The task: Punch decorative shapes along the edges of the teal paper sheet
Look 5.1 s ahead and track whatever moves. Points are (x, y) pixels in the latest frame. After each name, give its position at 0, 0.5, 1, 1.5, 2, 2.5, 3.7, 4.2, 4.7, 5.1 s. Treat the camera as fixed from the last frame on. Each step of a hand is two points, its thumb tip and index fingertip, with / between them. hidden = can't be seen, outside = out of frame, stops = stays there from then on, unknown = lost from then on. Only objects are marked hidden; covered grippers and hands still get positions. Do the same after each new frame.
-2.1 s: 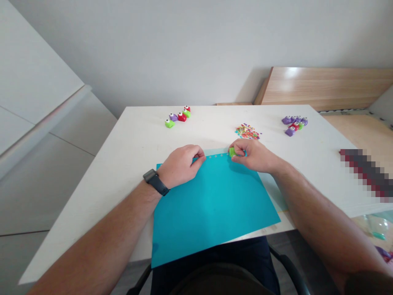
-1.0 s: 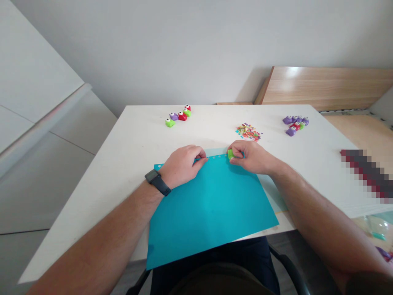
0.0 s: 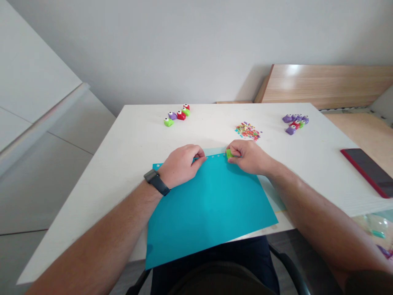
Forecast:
green craft punch: (229, 153) (229, 153) (229, 153) (230, 153) (233, 150) (235, 150) (233, 151) (233, 152) (236, 149) (238, 148)
right hand: (230, 160)/(240, 157) (230, 160)/(238, 157) (230, 160)/(238, 157) (230, 160)/(240, 156) (236, 158)/(246, 154) (237, 158)/(247, 154) (235, 158)/(244, 154) (235, 157)/(243, 155) (237, 156)/(247, 152) (239, 155)/(250, 150)

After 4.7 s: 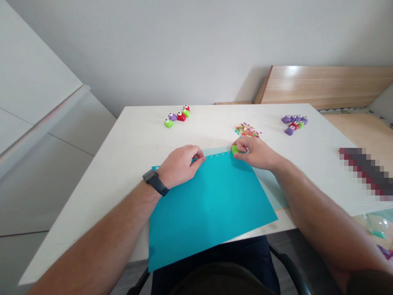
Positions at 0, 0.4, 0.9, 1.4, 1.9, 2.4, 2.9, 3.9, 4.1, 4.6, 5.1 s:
green craft punch: (235, 149) (237, 148) (238, 148) (238, 149) (237, 150) (237, 149) (236, 149) (237, 147) (239, 146) (241, 145) (243, 140)
right hand: (237, 157)/(247, 152) (238, 155)/(250, 151) (239, 155)/(250, 151) (238, 156)/(249, 151) (238, 157)/(248, 151) (238, 156)/(247, 151) (237, 156)/(247, 152) (238, 155)/(250, 150) (240, 152)/(252, 148) (241, 152)/(253, 146) (242, 146)/(254, 142)

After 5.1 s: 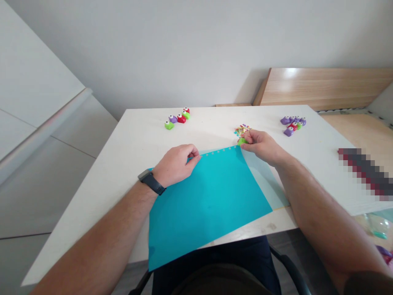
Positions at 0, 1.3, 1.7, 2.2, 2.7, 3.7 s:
teal paper sheet: (204, 196) (210, 199) (209, 208) (208, 216) stops
green craft punch: (242, 142) (238, 140) (234, 143) (228, 146) (241, 133) (236, 143)
left hand: (200, 157)/(198, 159) (202, 156)/(199, 159) (205, 153)/(205, 162) (212, 161)/(209, 167) (208, 159)/(204, 167) (209, 162)/(205, 170)
right hand: (241, 147)/(253, 143) (238, 138)/(249, 140) (233, 145)/(243, 144) (229, 148)/(238, 146) (242, 131)/(251, 131) (234, 139)/(239, 137)

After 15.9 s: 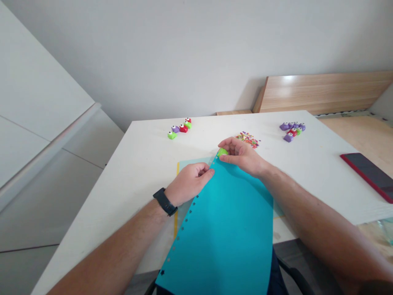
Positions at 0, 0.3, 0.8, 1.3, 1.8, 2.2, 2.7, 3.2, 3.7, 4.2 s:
left hand: (217, 170)/(210, 181) (217, 170)/(210, 181) (217, 170)/(210, 181) (217, 170)/(211, 181) (218, 171)/(214, 177) (225, 163)/(221, 157) (225, 165)/(222, 158) (220, 164)/(217, 162) (217, 164)/(215, 162) (216, 163)/(213, 161)
right hand: (220, 159)/(220, 148) (220, 159)/(222, 148) (219, 159)/(224, 148) (220, 160)/(231, 148) (221, 159)/(234, 149) (220, 163)/(231, 153) stops

